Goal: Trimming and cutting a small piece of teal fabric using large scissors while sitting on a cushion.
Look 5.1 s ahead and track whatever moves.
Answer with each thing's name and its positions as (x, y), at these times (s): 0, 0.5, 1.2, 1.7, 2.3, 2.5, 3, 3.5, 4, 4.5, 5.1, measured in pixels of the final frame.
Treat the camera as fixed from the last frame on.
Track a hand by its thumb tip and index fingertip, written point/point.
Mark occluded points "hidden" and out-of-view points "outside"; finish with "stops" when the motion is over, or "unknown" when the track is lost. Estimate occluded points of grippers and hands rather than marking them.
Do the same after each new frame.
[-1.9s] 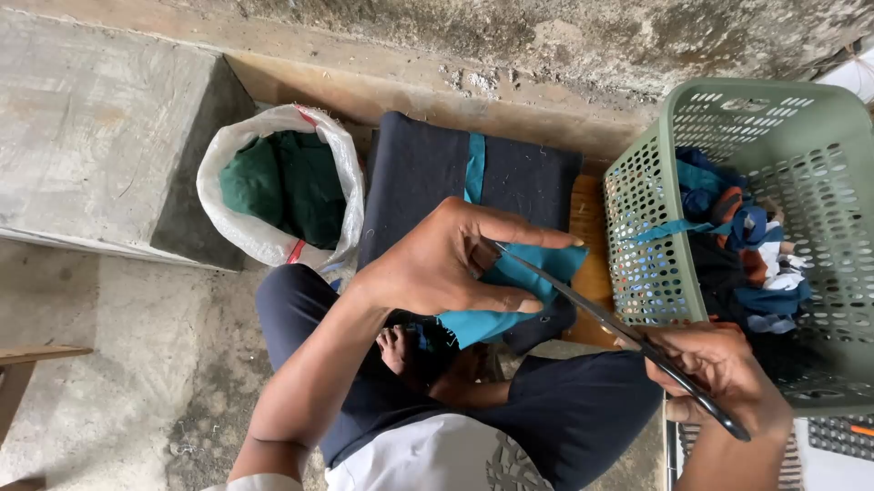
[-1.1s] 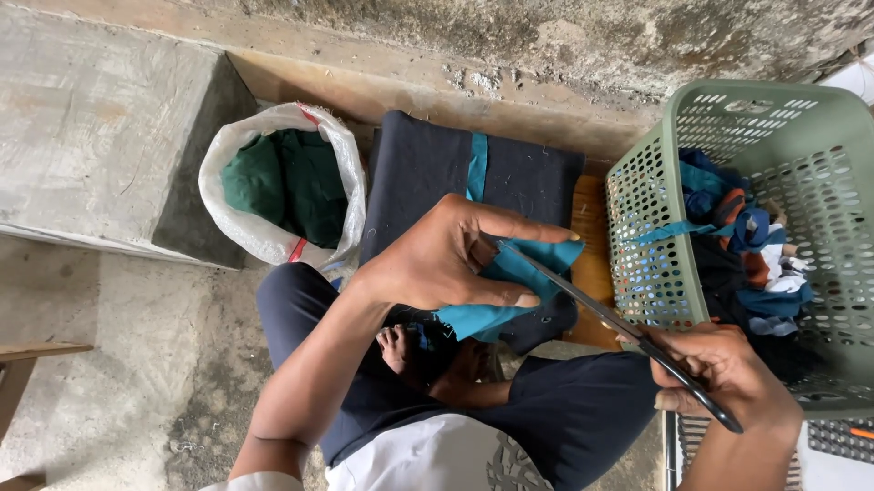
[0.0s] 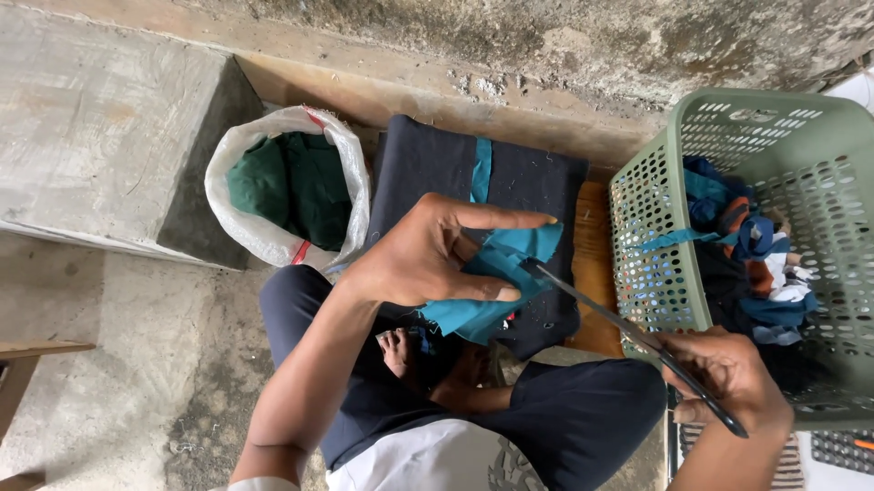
large black-handled scissors: (639, 337) (575, 251) (552, 253) (609, 234) stops
squarish teal fabric piece: (494, 277) (468, 271) (462, 272) (478, 253) (494, 269) (500, 270) (504, 276) (526, 244) (523, 235) stops
left hand: (519, 302)/(552, 227) (479, 273)/(494, 209) (471, 254)/(494, 196) (480, 203)/(484, 147) (434, 247)/(509, 267) (455, 250)/(465, 255) (425, 257)/(468, 235) (469, 347)/(504, 268) (551, 247)/(554, 228) (588, 262)/(559, 232) (590, 270)/(547, 248)
right hand: (676, 416)/(650, 329) (538, 284)/(562, 280) (523, 285)/(548, 271) (516, 270)/(519, 271) (521, 253)/(525, 248) (537, 253)/(536, 244) (555, 259)/(559, 248) (545, 235)/(550, 232) (560, 241)/(559, 243) (586, 243)/(579, 245) (596, 235)/(587, 254)

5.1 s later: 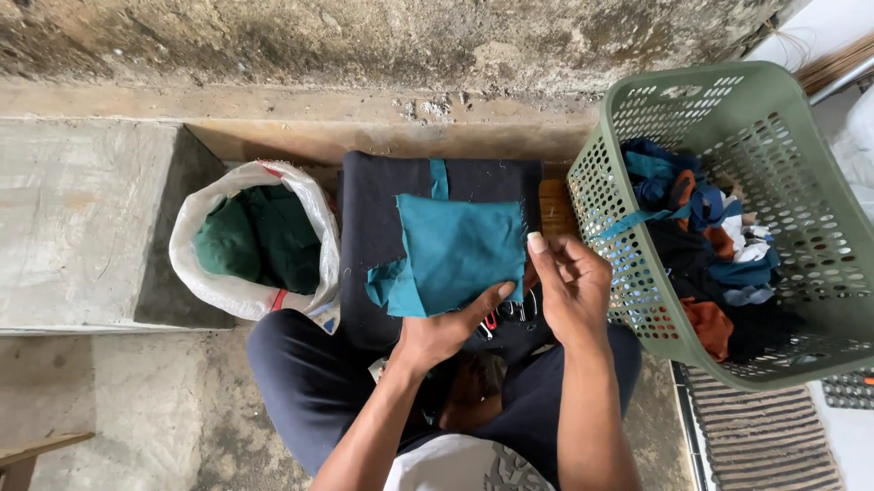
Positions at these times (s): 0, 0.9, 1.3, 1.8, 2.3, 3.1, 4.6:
squarish teal fabric piece: (460, 252) (447, 255) (443, 258) (446, 259) (424, 258) (412, 255) (431, 272)
left hand: (520, 280)/(483, 264) (513, 261)/(488, 258) (516, 263)/(491, 264) (507, 268)/(490, 271) (483, 257)/(466, 263) (474, 270)/(445, 243) (491, 260)/(479, 274)
right hand: (531, 241)/(527, 261) (514, 267)/(507, 269) (508, 263)/(506, 267) (515, 254)/(511, 260) (530, 249)/(521, 257) (482, 389)/(480, 366) (537, 257)/(526, 264)

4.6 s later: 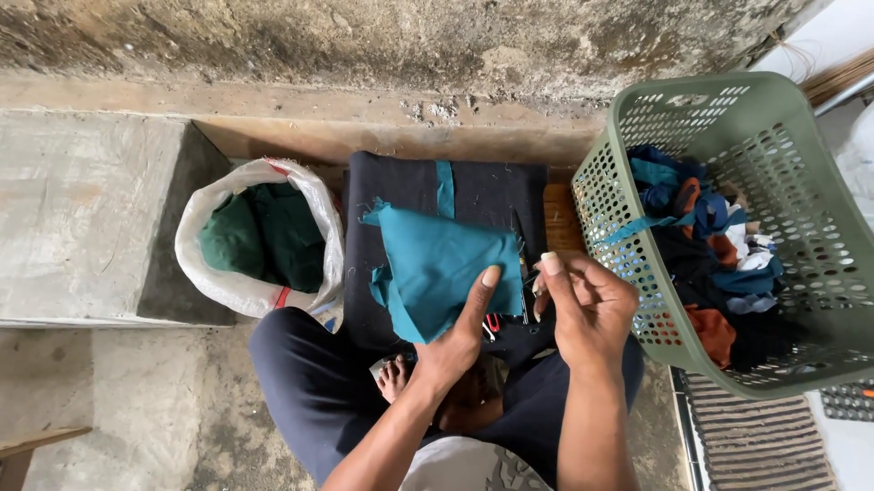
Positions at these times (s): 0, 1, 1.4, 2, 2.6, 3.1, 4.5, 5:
squarish teal fabric piece: (444, 270) (410, 261) (416, 263) (446, 281) (447, 280) (441, 279) (423, 274) (423, 272)
left hand: (504, 260)/(491, 274) (419, 273)/(435, 258) (476, 260)/(454, 252) (515, 285)/(484, 283) (513, 285)/(483, 281) (511, 286)/(480, 278) (516, 280)/(481, 267) (515, 284)/(481, 268)
right hand: (547, 258)/(536, 265) (581, 285)/(570, 300) (492, 363)/(486, 346) (514, 269)/(512, 276) (521, 255)/(519, 260) (510, 266)/(509, 269) (532, 273)/(526, 284) (536, 272)/(526, 284)

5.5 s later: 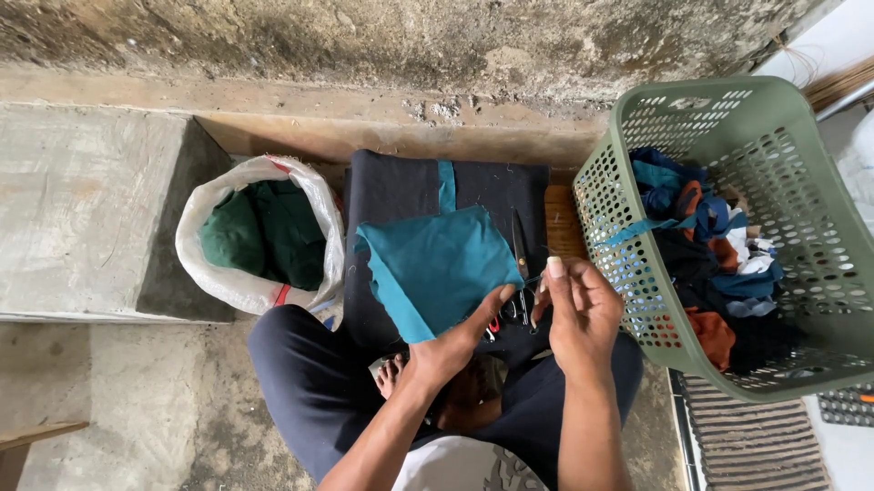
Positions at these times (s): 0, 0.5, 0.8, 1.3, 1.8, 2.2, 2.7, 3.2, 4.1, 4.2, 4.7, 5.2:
squarish teal fabric piece: (437, 269) (437, 268) (438, 269) (446, 270) (429, 263) (465, 292) (495, 318) (493, 305) (480, 310) (477, 307) (477, 311) (468, 299)
left hand: (507, 282)/(472, 264) (511, 284)/(474, 263) (509, 286)/(472, 264) (505, 289)/(466, 265) (502, 293)/(466, 268) (523, 340)/(497, 299) (374, 279)/(451, 286) (490, 268)/(481, 275) (524, 318)/(477, 277) (513, 317)/(468, 282) (519, 319)/(472, 274) (495, 300)/(461, 281)
right hand: (553, 263)/(541, 280) (574, 261)/(558, 277) (582, 263)/(565, 272) (581, 266)/(569, 279) (495, 383)/(487, 339) (511, 274)/(510, 270) (517, 313)/(515, 299) (528, 314)/(527, 294) (514, 303)/(512, 295) (511, 309)/(511, 299) (516, 292)/(514, 300) (542, 265)/(537, 274)

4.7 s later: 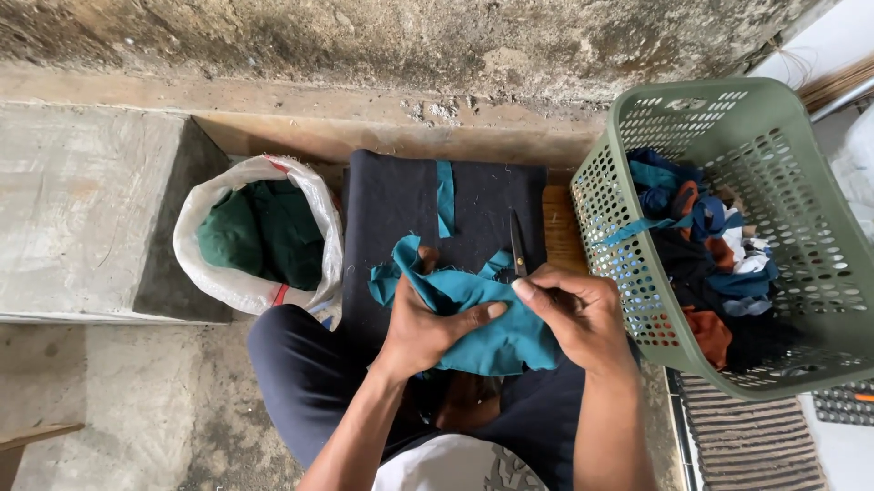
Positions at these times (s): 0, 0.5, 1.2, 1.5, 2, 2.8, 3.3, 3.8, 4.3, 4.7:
squarish teal fabric piece: (478, 310) (469, 297) (481, 304) (471, 297) (468, 300) (475, 305) (470, 299) (494, 312) (501, 332) (501, 335)
left hand: (519, 316)/(472, 272) (496, 298)/(462, 279) (487, 287)/(472, 316) (527, 316)/(479, 281) (520, 317)/(464, 284) (506, 320)/(454, 288) (506, 309)/(481, 317) (521, 295)/(517, 319) (515, 309)/(493, 347) (533, 323)/(511, 337)
right hand: (516, 290)/(514, 298) (542, 264)/(537, 272) (521, 289)/(522, 275) (540, 285)/(542, 280) (527, 301)/(526, 297) (565, 267)/(553, 283) (536, 300)/(543, 304) (558, 311)/(572, 315) (538, 322)/(542, 297) (537, 307)/(535, 315)

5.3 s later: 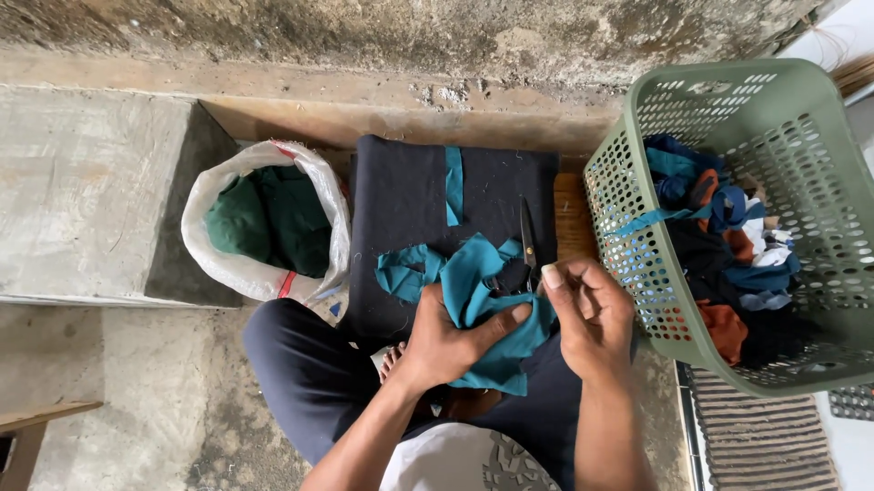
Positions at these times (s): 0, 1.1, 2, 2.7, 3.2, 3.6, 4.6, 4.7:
squarish teal fabric piece: (494, 311) (484, 310) (475, 302) (484, 301) (472, 308) (474, 313) (464, 313) (463, 312)
left hand: (520, 313)/(499, 321) (514, 307)/(477, 324) (505, 286)/(481, 317) (499, 271)/(469, 321) (515, 308)/(466, 332) (517, 320)/(489, 328) (531, 318)/(491, 328) (532, 319)/(489, 330)
right hand: (548, 275)/(544, 285) (582, 247)/(567, 256) (504, 313)/(519, 289) (527, 289)/(527, 288) (523, 302)/(523, 307) (538, 280)/(535, 296) (546, 263)/(541, 280) (545, 266)/(541, 283)

